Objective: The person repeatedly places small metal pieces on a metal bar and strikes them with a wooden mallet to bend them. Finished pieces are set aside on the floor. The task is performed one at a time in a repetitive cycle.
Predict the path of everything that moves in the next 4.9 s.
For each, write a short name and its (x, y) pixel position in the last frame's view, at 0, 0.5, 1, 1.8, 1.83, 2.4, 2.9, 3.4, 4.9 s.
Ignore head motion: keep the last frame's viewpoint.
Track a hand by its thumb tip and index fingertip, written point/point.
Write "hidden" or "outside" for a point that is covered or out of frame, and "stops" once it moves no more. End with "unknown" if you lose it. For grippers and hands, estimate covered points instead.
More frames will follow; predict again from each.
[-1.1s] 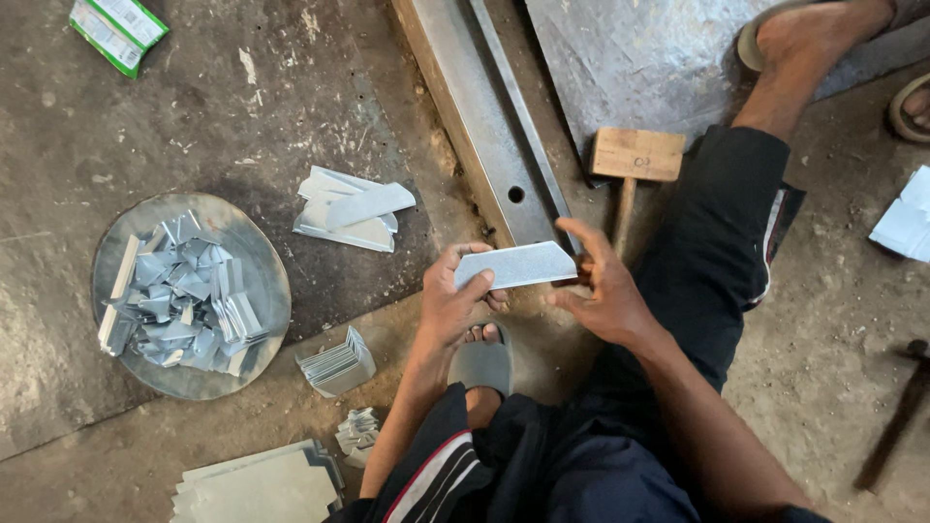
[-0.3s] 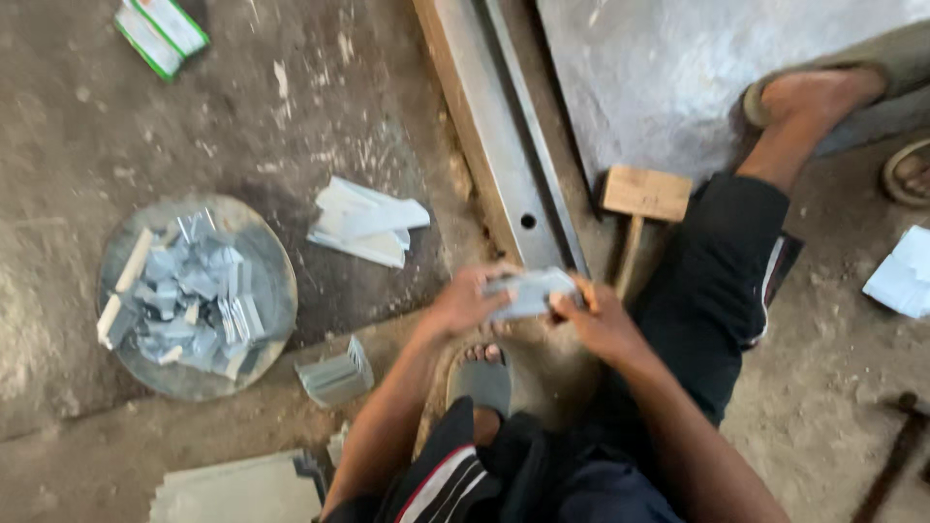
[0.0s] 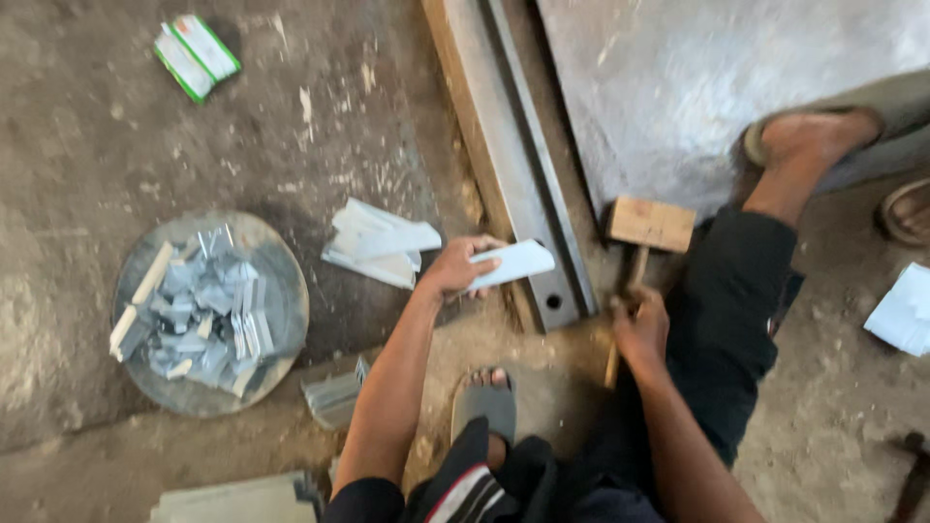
wooden mallet: (648, 234) (652, 234) (613, 257) (659, 255) (689, 265) (604, 255) (552, 263) (642, 237) (647, 241)
left hand: (499, 263)/(510, 251) (502, 262)/(514, 245) (500, 259)/(516, 244) (501, 259)/(501, 245) (502, 260)/(500, 247) (507, 258)/(498, 245) (501, 259)/(492, 247) (508, 271)/(503, 253) (500, 250)/(505, 236)
right hand: (612, 296)/(628, 284) (614, 316)/(635, 313) (616, 365)/(615, 378) (620, 355)/(608, 378) (617, 357)/(608, 379) (614, 339)/(606, 376) (597, 363)/(607, 364) (629, 320)/(646, 318) (619, 313)/(623, 321)

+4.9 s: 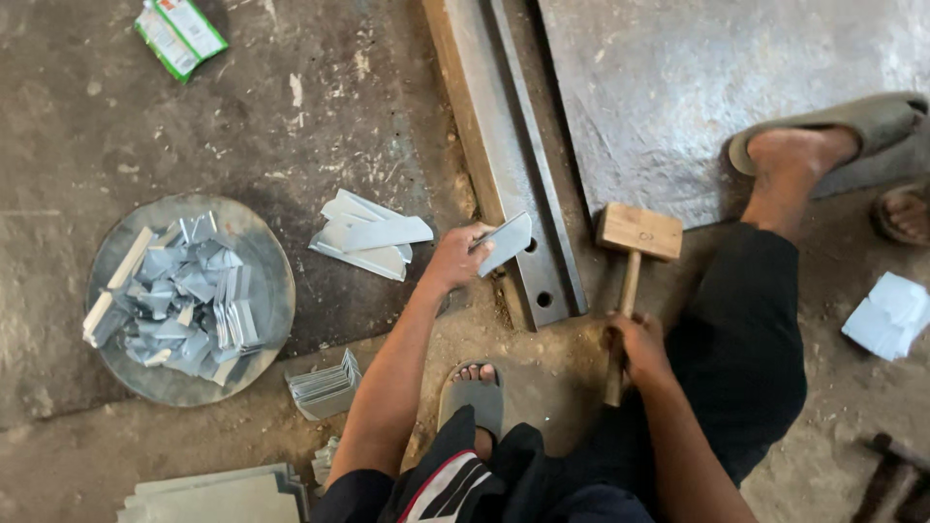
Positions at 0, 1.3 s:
wooden mallet: (638, 241) (580, 237)
right hand: (608, 312)/(611, 320) (597, 341)/(595, 367)

